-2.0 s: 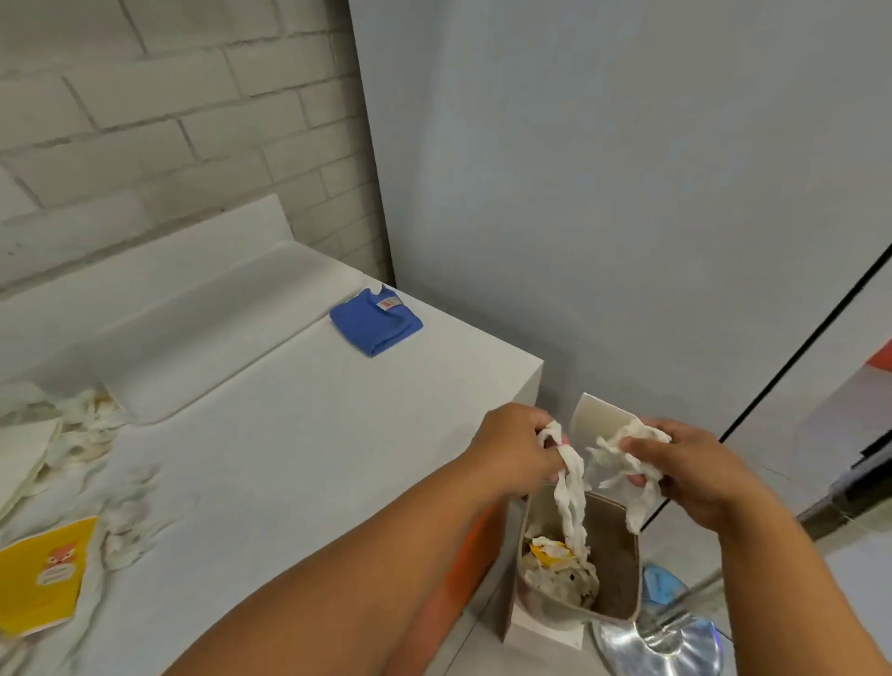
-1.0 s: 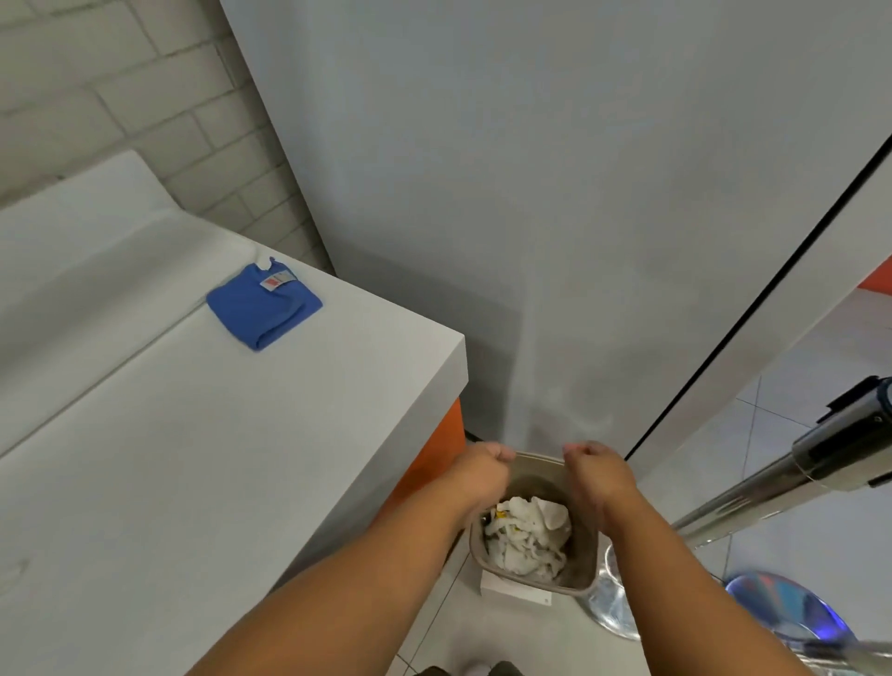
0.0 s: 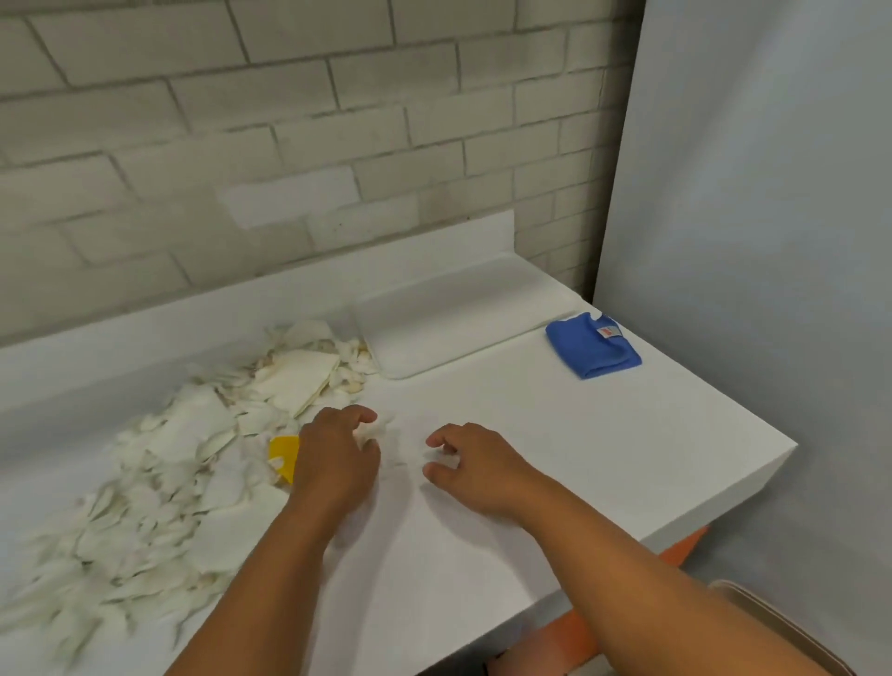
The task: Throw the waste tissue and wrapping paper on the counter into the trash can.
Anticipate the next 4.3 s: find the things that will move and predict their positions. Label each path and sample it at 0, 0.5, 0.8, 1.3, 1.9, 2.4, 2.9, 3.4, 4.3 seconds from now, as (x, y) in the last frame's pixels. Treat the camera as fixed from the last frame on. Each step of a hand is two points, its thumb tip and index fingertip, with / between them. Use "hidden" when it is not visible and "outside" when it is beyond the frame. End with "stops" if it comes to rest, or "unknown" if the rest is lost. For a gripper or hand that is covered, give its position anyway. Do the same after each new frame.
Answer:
flattened yellow paper cup: (284, 456) (338, 474) (351, 473) (348, 482) (381, 467) (390, 420) (532, 400) (825, 517) (818, 639)
small crumpled white tissue wad: hidden hidden hidden (255, 458) (269, 467) (256, 452) (420, 418) (744, 508) (800, 632)
left hand: (370, 438)/(372, 414) (310, 460)/(288, 427) (297, 465)/(303, 440) (259, 485)/(257, 441) (267, 480)/(263, 440) (260, 433)/(270, 428) (433, 402)/(432, 395) (750, 499)/(755, 489) (790, 611)/(796, 611)
right hand: (421, 463)/(425, 437) (307, 485)/(353, 415) (322, 476)/(344, 444) (316, 493)/(310, 413) (346, 472)/(344, 447) (354, 425)/(361, 404) (509, 392)/(517, 374) (835, 515)/(831, 492) (870, 660)/(863, 657)

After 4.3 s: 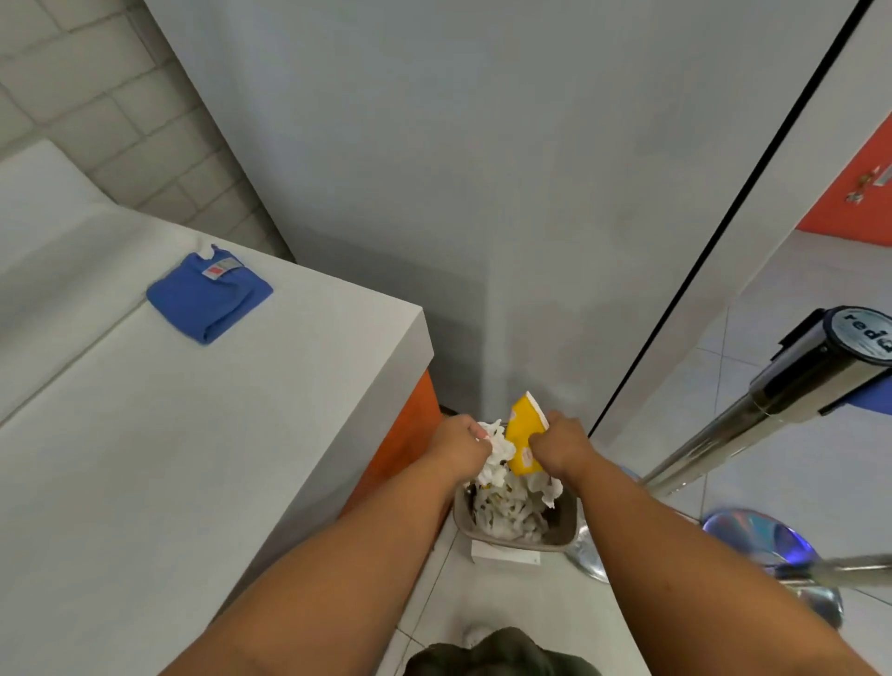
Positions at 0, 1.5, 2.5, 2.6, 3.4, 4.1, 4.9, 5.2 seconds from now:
flattened yellow paper cup: (525, 433) hidden hidden hidden hidden hidden (501, 508) (501, 508)
flattened white paper cup: outside outside outside outside outside outside outside (242, 402)
left hand: (485, 442)/(486, 440) outside outside outside outside outside outside (98, 405)/(65, 392)
right hand: (543, 437)/(539, 437) outside outside outside outside outside outside (260, 446)/(255, 388)

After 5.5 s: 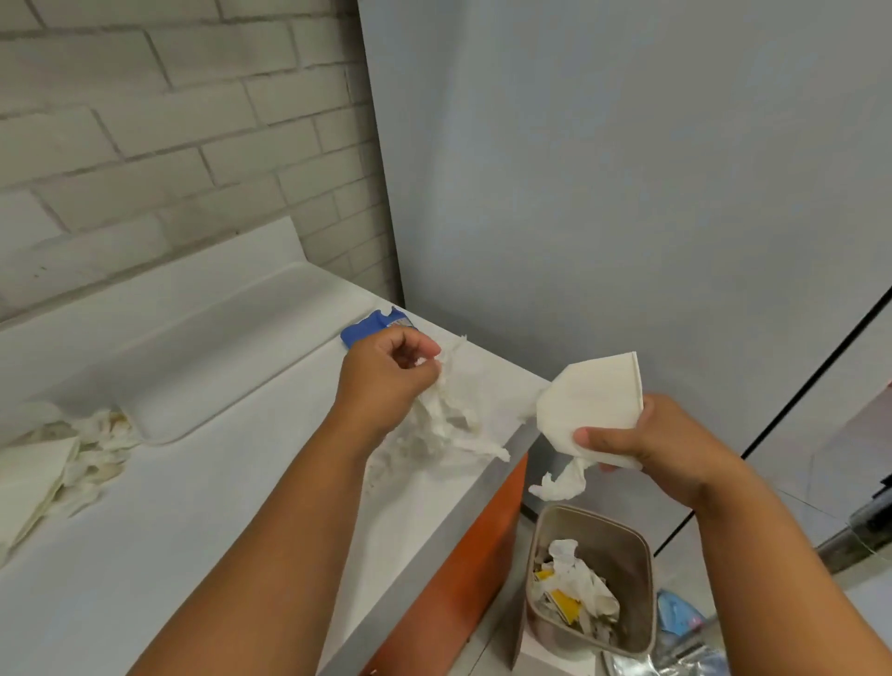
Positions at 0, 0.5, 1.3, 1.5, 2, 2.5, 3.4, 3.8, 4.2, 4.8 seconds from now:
flattened white paper cup: (591, 408) (534, 389) (641, 452) (632, 489) (608, 550) (587, 582) stops
thin ragged white tissue: (439, 414) (421, 447) (603, 445) (614, 481) (603, 546) (592, 555) hidden hidden hidden hidden
crushed white paper cup with round base: (28, 484) (28, 484) (28, 484) (28, 484) (28, 484) (28, 484) (28, 484) (28, 484) (3, 535) (16, 563)
left hand: (434, 363)/(437, 353) (421, 450)/(411, 426) (611, 435)/(607, 429) (615, 477)/(615, 470) (600, 529)/(601, 526) (601, 468)/(606, 463) outside outside outside outside
right hand: (576, 435)/(576, 405) (523, 418)/(518, 384) (638, 475)/(648, 448) (637, 506)/(645, 487) (623, 548)/(630, 545) (601, 480)/(597, 482) (88, 578)/(88, 550) outside outside/(24, 474) outside/(10, 504)

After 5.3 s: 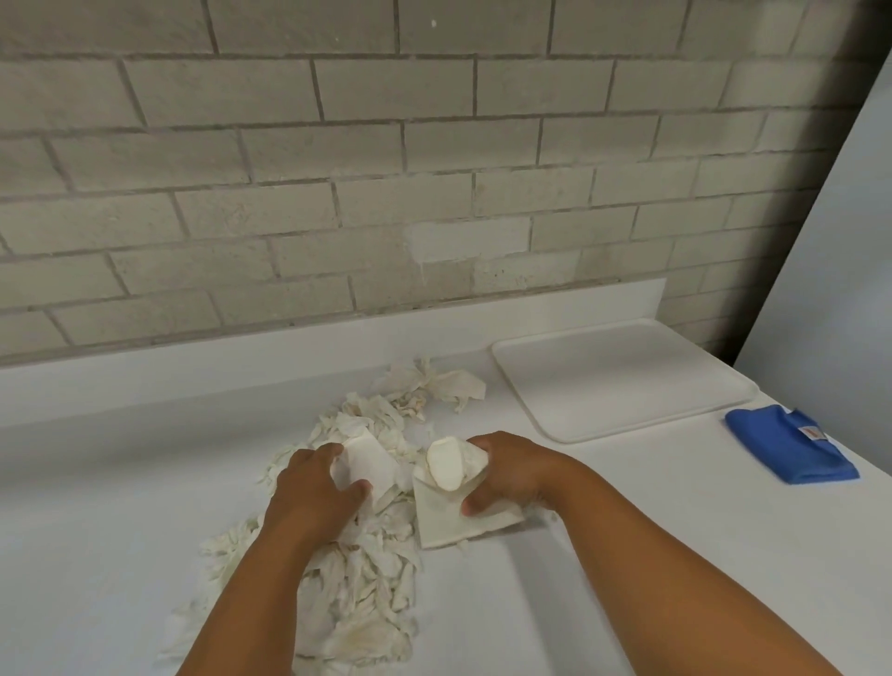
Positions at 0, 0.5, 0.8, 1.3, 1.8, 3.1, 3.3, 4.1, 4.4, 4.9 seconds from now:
crushed white paper cup with round base: (459, 495) (481, 404) (514, 446) (494, 553) (505, 547) outside outside outside outside outside
small white tissue scrap: hidden hidden hidden (435, 477) (443, 485) outside outside outside outside hidden
left hand: (368, 477)/(339, 439) (373, 458)/(358, 426) (413, 476)/(413, 448) (462, 502)/(476, 456) (458, 474)/(461, 471) outside outside outside outside outside
right hand: (462, 513)/(449, 461) (485, 433)/(467, 388) (521, 474)/(502, 429) (496, 573)/(481, 521) (515, 580)/(510, 494) outside outside outside outside outside

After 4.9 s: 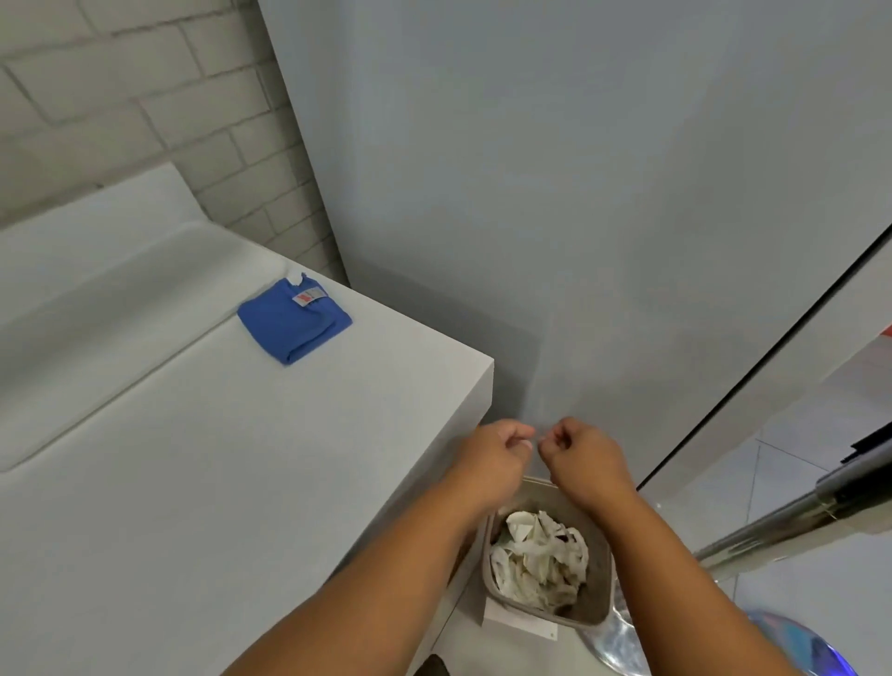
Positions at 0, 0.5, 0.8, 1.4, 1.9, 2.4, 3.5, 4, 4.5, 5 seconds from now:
bunch of shredded white tissue: hidden hidden outside outside outside outside outside outside (154, 543) (584, 491)
flat white folded paper cup: outside outside outside outside outside outside outside outside (9, 537) (490, 511)
left hand: (530, 440)/(541, 430) (209, 489)/(230, 474) outside outside outside outside outside outside (40, 485)/(49, 432) (476, 476)/(494, 415)
right hand: (542, 439)/(548, 451) (286, 477)/(276, 490) outside/(19, 595) outside outside outside outside outside (239, 457)/(194, 452) (595, 471)/(576, 456)

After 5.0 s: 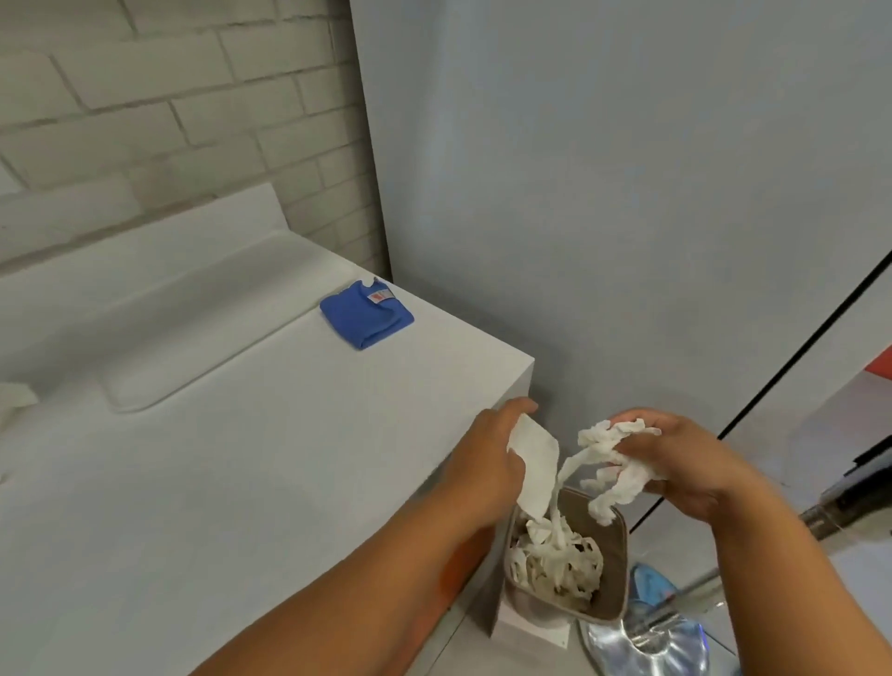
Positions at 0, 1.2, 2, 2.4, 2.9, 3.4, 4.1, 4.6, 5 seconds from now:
bunch of shredded white tissue: (609, 464) (598, 543) hidden hidden hidden hidden hidden hidden hidden
flat white folded paper cup: (534, 464) (567, 557) hidden hidden hidden hidden hidden hidden hidden
flattened white paper cup: hidden hidden hidden hidden hidden outside outside (112, 592) (201, 525)
left hand: (517, 447)/(535, 397) (540, 431)/(554, 412) outside outside outside outside outside outside outside
right hand: (618, 453)/(602, 441) (570, 410)/(563, 412) (191, 511)/(168, 513) (69, 549)/(52, 556) outside outside (2, 499)/outside (83, 584)/(75, 571) (192, 511)/(183, 497)

